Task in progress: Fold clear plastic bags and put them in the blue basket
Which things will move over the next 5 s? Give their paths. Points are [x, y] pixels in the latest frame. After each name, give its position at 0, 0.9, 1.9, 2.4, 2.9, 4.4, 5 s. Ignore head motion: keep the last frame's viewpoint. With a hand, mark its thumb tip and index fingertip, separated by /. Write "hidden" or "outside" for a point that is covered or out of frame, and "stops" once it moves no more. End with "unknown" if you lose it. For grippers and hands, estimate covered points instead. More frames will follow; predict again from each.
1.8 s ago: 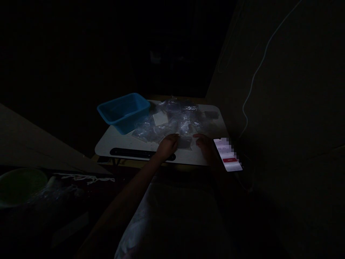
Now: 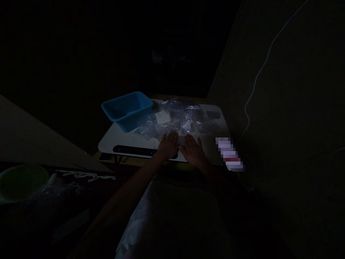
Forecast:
left hand: [178, 143]/[178, 134] [179, 143]/[178, 134] [179, 143]/[177, 134] [178, 144]/[178, 134] [179, 143]/[177, 134] [180, 142]/[181, 139] [177, 140]/[173, 144]
right hand: [179, 147]/[183, 137] [181, 147]/[183, 136] [182, 145]/[190, 137] [177, 145]/[179, 137] [181, 144]/[187, 136] [188, 142]/[188, 141] [186, 139]/[189, 140]

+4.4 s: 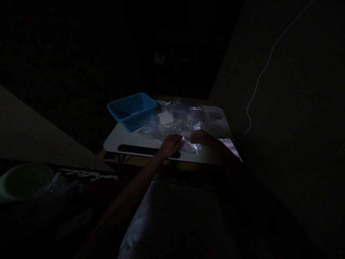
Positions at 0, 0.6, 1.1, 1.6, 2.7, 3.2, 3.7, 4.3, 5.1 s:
small clear plastic bag: [190, 145] [184, 139] [182, 136] [183, 130] [133, 110] [142, 117] [139, 116] stops
blue plastic basket: [133, 112] [133, 112] [133, 112] [133, 112] [143, 116] [143, 116] [140, 115] [135, 114] [135, 114]
left hand: [183, 142]/[184, 139] [179, 140]/[176, 144] [178, 138]/[174, 143] [170, 133]/[172, 134] [123, 119]/[122, 109] [124, 119]/[124, 110] unknown
right hand: [190, 142]/[190, 141] [188, 139]/[191, 140] [188, 134]/[191, 137] [188, 127]/[194, 131] [140, 112]/[142, 108] [134, 118]/[138, 119] [142, 112]/[142, 111] [192, 125]/[187, 117] [195, 135]/[194, 137]

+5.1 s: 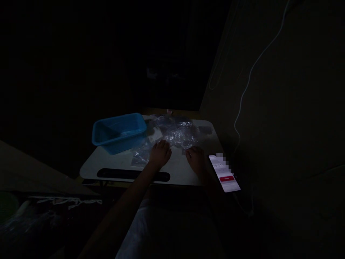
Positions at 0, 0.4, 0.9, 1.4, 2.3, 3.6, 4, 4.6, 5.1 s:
large clear plastic bag: [177, 140] [177, 142] [177, 141] [178, 147] [177, 148] [180, 151] [182, 157] [186, 149] [187, 148]
left hand: [170, 149]/[170, 143] [176, 157]/[178, 148] [170, 153]/[175, 148] [176, 156]/[177, 154] [175, 155]/[173, 161] [168, 152]/[168, 152] [171, 151]/[171, 150] [178, 144]/[177, 145] [174, 136]/[173, 138]
right hand: [186, 151]/[185, 153] [182, 153]/[179, 154] [184, 154]/[181, 153] [184, 149]/[183, 150] [185, 156]/[185, 155] [195, 145]/[191, 153] [192, 151]/[196, 156] [199, 145]/[200, 148] [201, 135]/[202, 137]

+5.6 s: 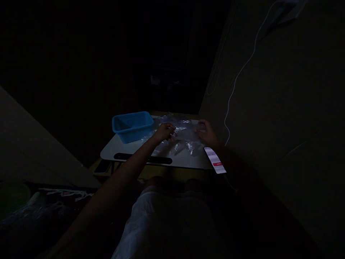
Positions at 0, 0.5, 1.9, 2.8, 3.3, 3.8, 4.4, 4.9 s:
large clear plastic bag: [185, 140] [184, 144] [183, 143] [182, 141] [185, 139] [178, 143] [181, 146] [179, 146]
left hand: [175, 127]/[174, 130] [179, 133]/[180, 135] [174, 127]/[176, 128] [172, 135]/[171, 131] [171, 148]/[175, 146] [166, 137]/[165, 139] [177, 152]/[178, 151] [167, 145]/[164, 139]
right hand: [194, 130]/[196, 122] [184, 137]/[180, 133] [192, 130]/[191, 127] [189, 130]/[191, 127] [195, 127]/[192, 127] [179, 151]/[168, 150] [185, 158]/[179, 154] [194, 155]/[189, 150]

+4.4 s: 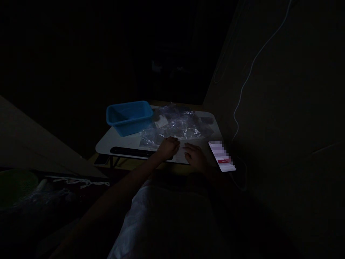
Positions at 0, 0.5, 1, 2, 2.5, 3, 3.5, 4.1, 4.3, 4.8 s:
large clear plastic bag: [183, 140] [181, 139] [180, 140] [181, 140] [181, 139] [181, 140] [181, 140] [181, 146] stops
left hand: [179, 146]/[180, 145] [168, 138]/[165, 132] [171, 138]/[169, 132] [174, 141]/[174, 139] [174, 140]/[175, 133] [174, 142]/[175, 142] [176, 144]/[177, 144] [175, 142]/[176, 141] [177, 146]/[177, 141] [177, 145]/[178, 144]
right hand: [187, 153]/[181, 148] [197, 150]/[192, 144] [195, 151]/[190, 146] [186, 144]/[181, 146] [188, 145]/[182, 140] [188, 143]/[182, 138] [186, 140]/[183, 130] [187, 145]/[185, 135] stops

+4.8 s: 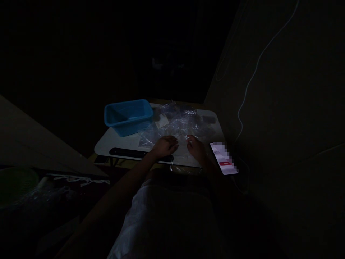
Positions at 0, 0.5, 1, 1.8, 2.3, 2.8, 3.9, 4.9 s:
left hand: [177, 146]/[179, 144] [173, 146]/[173, 148] [172, 143]/[176, 139] stops
right hand: [189, 144]/[186, 136] [190, 143]/[186, 137] [190, 143]/[186, 137] [190, 144]/[186, 137] [190, 143]/[185, 138] [191, 143]/[187, 137] [184, 131]/[184, 129] [178, 130]/[179, 132]

